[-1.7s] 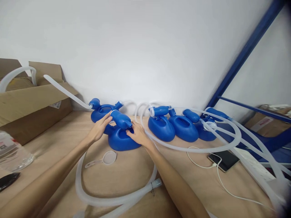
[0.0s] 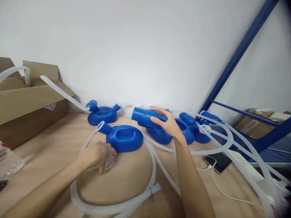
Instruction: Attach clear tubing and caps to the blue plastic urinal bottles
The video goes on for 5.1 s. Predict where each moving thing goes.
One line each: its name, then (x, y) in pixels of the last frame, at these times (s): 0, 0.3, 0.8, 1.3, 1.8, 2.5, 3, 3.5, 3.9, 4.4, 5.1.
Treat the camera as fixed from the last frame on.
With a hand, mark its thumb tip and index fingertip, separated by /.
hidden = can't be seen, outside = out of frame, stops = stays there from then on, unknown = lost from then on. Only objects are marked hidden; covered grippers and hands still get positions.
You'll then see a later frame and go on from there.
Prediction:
blue funnel receiver with handle: (147, 118) (148, 118) (132, 126) (124, 128) (125, 135) (123, 133) (142, 111) (136, 112) (133, 112) (131, 113) (137, 116)
translucent round cap with strap: (109, 162) (117, 164) (105, 125) (102, 124) (102, 133) (105, 133) (130, 102) (123, 102) (121, 101) (118, 103) (123, 106)
left hand: (103, 174)/(114, 158) (111, 172)/(119, 162) (105, 112)/(119, 111) (98, 118)/(116, 106) (109, 141)/(117, 111) (107, 114)/(121, 114) (125, 124)/(124, 122) (119, 114)/(118, 115) (118, 114)/(118, 114) (117, 112)/(116, 113) (117, 126)/(121, 126)
right hand: (150, 118)/(148, 111) (152, 116)/(149, 111) (138, 123)/(133, 116) (128, 132)/(124, 117) (130, 132)/(123, 121) (126, 125)/(122, 118) (151, 105)/(145, 103) (143, 110)/(140, 103) (140, 110)/(138, 104) (134, 114)/(135, 105) (147, 105)/(139, 112)

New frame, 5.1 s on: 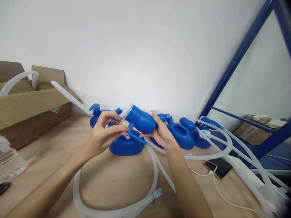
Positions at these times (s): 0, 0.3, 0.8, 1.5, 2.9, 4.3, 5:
blue funnel receiver with handle: (141, 121) (141, 120) (139, 119) (141, 116) (135, 118) (134, 116) (132, 117)
translucent round cap with strap: (127, 111) (128, 109) (126, 109) (130, 103) (123, 107) (123, 102) (119, 104)
left hand: (123, 130)/(126, 130) (121, 126)/(124, 129) (125, 124)/(126, 121) (120, 122)/(120, 120) (121, 119)/(115, 118) (117, 122)/(113, 118) (118, 124)/(112, 121)
right hand: (150, 110)/(142, 116) (149, 111)/(142, 117) (149, 112)/(141, 116) (154, 112)/(143, 112) (143, 117)/(140, 109) (148, 113)/(137, 109) (143, 117)/(140, 107)

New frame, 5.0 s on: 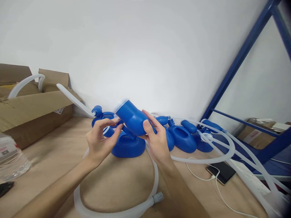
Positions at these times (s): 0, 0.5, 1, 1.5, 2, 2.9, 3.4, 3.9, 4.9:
blue funnel receiver with handle: (133, 119) (137, 116) (123, 126) (125, 126) (132, 129) stops
translucent round cap with strap: (121, 106) (127, 102) (110, 125) (118, 129) (127, 136) (130, 138) stops
clear corrugated hose with end cap: (114, 215) (114, 215) (114, 215) (114, 215) (114, 215) (133, 113) (113, 153) (80, 169) (93, 184)
left hand: (120, 126)/(114, 122) (122, 124)/(113, 118) (123, 129)/(113, 119) (128, 131)/(117, 125) (134, 144)/(127, 121) (103, 132)/(108, 113) (91, 148)/(100, 140) (91, 113)/(99, 108) unknown
right hand: (144, 119)/(141, 110) (151, 113)/(141, 112) (141, 121)/(142, 114) (131, 140)/(133, 134) (139, 147)/(140, 136) (154, 122)/(146, 114) (125, 194)/(121, 183) outside/(102, 216) (144, 125)/(143, 123)

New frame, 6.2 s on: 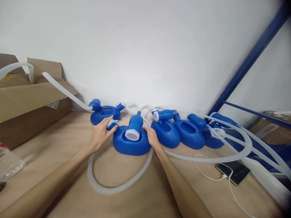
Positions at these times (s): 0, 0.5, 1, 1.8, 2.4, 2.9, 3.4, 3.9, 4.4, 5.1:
blue plastic urinal bottle: (131, 142) (133, 143) (132, 143) (130, 143) (130, 144) (130, 144) (130, 144) (130, 144) (129, 146) (126, 146)
clear corrugated hose with end cap: (121, 188) (117, 191) (115, 188) (114, 187) (115, 184) (114, 184) (114, 185) (112, 186) (114, 193) (110, 189)
left hand: (116, 124)/(114, 116) (115, 124)/(114, 118) (119, 124)/(119, 123) (119, 127)/(118, 126) (117, 127)/(119, 126) (119, 125)/(118, 127) (115, 127)/(118, 125) (107, 126)/(110, 119) (104, 126)/(106, 125) (105, 132)/(108, 123)
right hand: (145, 129)/(139, 128) (145, 130)/(139, 128) (144, 129)/(138, 129) (144, 128)/(138, 128) (144, 130)/(138, 129) (144, 129)/(138, 129) (145, 129)/(138, 129) (144, 129)/(138, 129) (145, 129)/(138, 130) (143, 122)/(140, 120)

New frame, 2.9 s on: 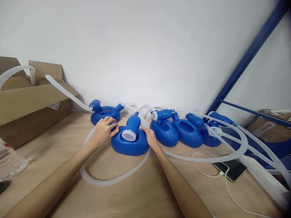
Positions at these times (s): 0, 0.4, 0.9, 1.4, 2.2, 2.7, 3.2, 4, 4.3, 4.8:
blue plastic urinal bottle: (130, 142) (130, 142) (129, 142) (130, 144) (127, 143) (108, 139) (88, 135) (109, 146) (112, 150) (112, 150)
blue funnel receiver with handle: (133, 124) (133, 124) (133, 124) (133, 124) (133, 124) (113, 120) (89, 115) (107, 129) (110, 132) (109, 132)
translucent round cap with strap: (129, 135) (129, 135) (129, 135) (129, 135) (129, 135) (110, 129) (90, 122) hidden hidden hidden
clear corrugated hose with end cap: (115, 181) (115, 182) (113, 184) (114, 190) (111, 186) (131, 164) (128, 163) (128, 156) (129, 162) (129, 163)
left hand: (119, 125)/(118, 126) (115, 127)/(118, 125) (107, 125)/(110, 119) (104, 126)/(106, 125) (105, 132)/(108, 123) unknown
right hand: (143, 128)/(138, 129) (144, 128)/(138, 129) (144, 128)/(138, 129) (144, 128)/(137, 130) (142, 122)/(139, 119) (272, 101)/(237, 93) (182, 114)/(204, 97) (151, 110)/(155, 108) (146, 112)/(148, 111) (138, 120)/(139, 117)

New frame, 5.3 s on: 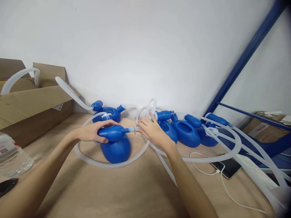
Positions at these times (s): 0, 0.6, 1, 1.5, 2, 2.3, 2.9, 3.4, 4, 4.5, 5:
left hand: (109, 141)/(120, 125) (113, 140)/(121, 124) (116, 141)/(122, 125) stops
right hand: (135, 130)/(136, 129) (133, 125)/(135, 135) (132, 123)/(133, 133) (135, 130)/(132, 129) (131, 135)/(128, 129) (134, 131)/(129, 130) (131, 129)/(131, 135) (130, 124)/(131, 135) (132, 129)/(128, 127) (131, 133)/(133, 127) (131, 134)/(133, 128)

